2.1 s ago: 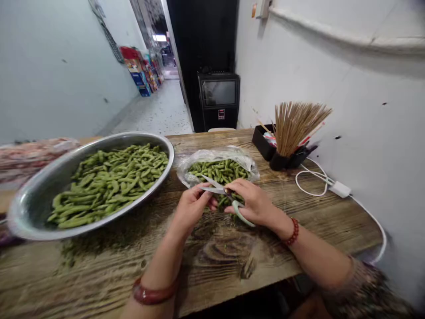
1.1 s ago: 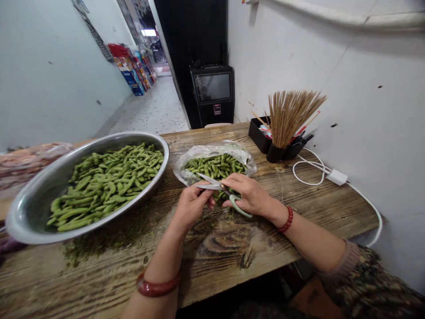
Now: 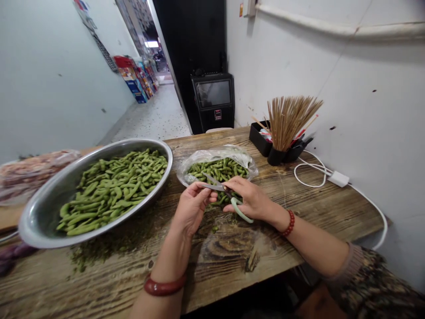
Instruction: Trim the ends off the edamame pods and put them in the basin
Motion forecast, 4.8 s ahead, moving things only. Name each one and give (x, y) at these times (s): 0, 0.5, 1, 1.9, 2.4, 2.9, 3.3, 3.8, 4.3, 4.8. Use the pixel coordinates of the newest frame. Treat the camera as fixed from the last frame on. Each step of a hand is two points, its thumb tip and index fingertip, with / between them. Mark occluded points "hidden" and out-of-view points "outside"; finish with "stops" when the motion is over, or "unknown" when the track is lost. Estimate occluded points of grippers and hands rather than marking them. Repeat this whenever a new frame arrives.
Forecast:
left hand: (213, 189)/(209, 187) (216, 192)/(218, 190) (205, 192)/(206, 190) (212, 190)/(211, 187) (215, 194)/(216, 188) (213, 192)/(213, 188) (216, 191)/(216, 190) (219, 192)/(220, 194) (211, 188)/(210, 186) (205, 186)/(203, 184)
right hand: (225, 212)/(221, 187) (227, 209)/(221, 189) (228, 200)/(225, 182) (226, 208)/(221, 186) (226, 210)/(220, 187) (226, 208)/(221, 185) (226, 211)/(220, 187) (225, 214)/(218, 187) (226, 205)/(222, 184) (225, 213)/(221, 184)

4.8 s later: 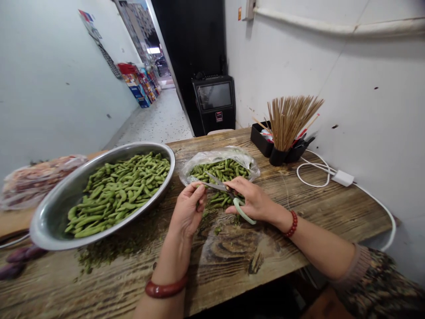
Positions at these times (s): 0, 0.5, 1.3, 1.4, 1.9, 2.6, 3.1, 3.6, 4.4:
left hand: (207, 187)/(205, 186) (214, 188)/(213, 189) (215, 191)/(214, 194) (217, 197)/(219, 197) (214, 190)/(214, 192) (214, 191)/(209, 190) (215, 191)/(213, 187) (217, 192)/(215, 188) (207, 187)/(201, 186)
right hand: (227, 214)/(223, 185) (227, 212)/(222, 186) (229, 203)/(226, 184) (229, 203)/(225, 184) (229, 203)/(226, 184) (228, 210)/(223, 186) (228, 212)/(222, 187) (227, 214)/(221, 191) (228, 208)/(224, 183)

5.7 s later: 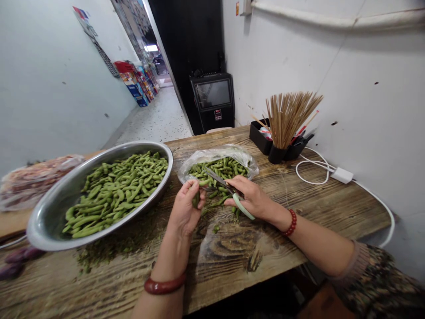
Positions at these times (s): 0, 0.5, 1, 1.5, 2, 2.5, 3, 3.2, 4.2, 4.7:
handful of edamame pods: (197, 198) (205, 193) (198, 193) (200, 197) (199, 193) (200, 193) (197, 192) (198, 198) (199, 192) (213, 196)
left hand: (202, 184)/(199, 185) (212, 192)/(213, 191) (210, 188)/(209, 189) (211, 189)/(208, 186) (214, 191)/(213, 187) (215, 192)/(212, 188) (210, 188)/(205, 187) (208, 188)/(204, 185) (212, 190)/(209, 187) (225, 197)/(224, 195)
right hand: (226, 204)/(223, 184) (226, 203)/(223, 183) (226, 202)/(224, 182) (226, 210)/(221, 185) (225, 214)/(219, 188) (226, 213)/(220, 190) (225, 207)/(222, 184) (226, 213)/(220, 185) (227, 198)/(225, 180) (229, 200)/(222, 189)

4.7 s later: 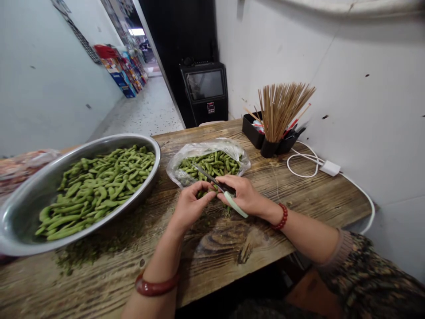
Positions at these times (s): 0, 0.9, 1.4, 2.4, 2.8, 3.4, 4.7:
scissors with pale green handles: (218, 185) (231, 171) (231, 170) (217, 184) stops
handful of edamame pods: (203, 192) (197, 194) (194, 195) (187, 199) (191, 189) (191, 203) (190, 190)
left hand: (215, 192)/(214, 191) (203, 183)/(201, 186) (216, 196)/(217, 196) (198, 184)/(197, 181) (206, 186)/(201, 183) (203, 188)/(198, 194) (205, 187)/(202, 186)
right hand: (219, 195)/(212, 185) (225, 183)/(219, 168) (225, 181)/(220, 167) (217, 210)/(212, 184) (217, 207)/(212, 187) stops

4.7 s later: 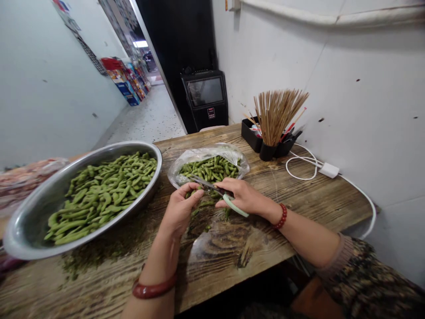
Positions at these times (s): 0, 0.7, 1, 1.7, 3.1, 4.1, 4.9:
scissors with pale green handles: (218, 190) (214, 190) (215, 190) (223, 180) (220, 185) (218, 190) (218, 189)
handful of edamame pods: (191, 194) (190, 203) (191, 201) (190, 200) (187, 193) (189, 201) (191, 203)
left hand: (205, 191)/(202, 191) (202, 191)/(200, 187) (203, 192)/(200, 189) (196, 185)/(196, 190) (201, 189)/(198, 185) (196, 185)/(193, 186) (200, 188)/(196, 187)
right hand: (217, 208)/(213, 190) (216, 216)/(208, 187) (215, 216)/(209, 188) (218, 197)/(217, 178) (217, 201)/(215, 184) (217, 210)/(213, 191) (217, 213)/(212, 189)

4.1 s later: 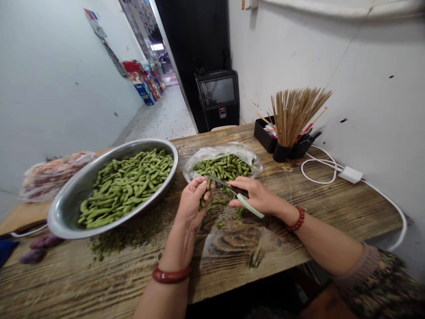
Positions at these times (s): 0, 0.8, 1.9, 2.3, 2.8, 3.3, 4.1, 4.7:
scissors with pale green handles: (232, 188) (232, 187) (234, 184) (232, 187) (229, 188) (232, 185) (240, 173) (240, 174)
small pile of pod trimmings: (217, 203) (217, 203) (217, 203) (217, 203) (217, 203) (217, 203) (217, 203) (205, 208)
left hand: (211, 182)/(207, 182) (215, 184)/(210, 183) (213, 184)/(211, 182) (214, 185)/(210, 182) (217, 188)/(214, 184) (208, 184)/(205, 182) (147, 172)/(143, 162) (203, 209)/(206, 211)
right hand: (230, 207)/(226, 189) (230, 210)/(225, 186) (230, 198)/(228, 184) (230, 205)/(226, 186) (230, 211)/(225, 186) (231, 202)/(228, 185) (235, 185)/(235, 171) (234, 185)/(234, 171)

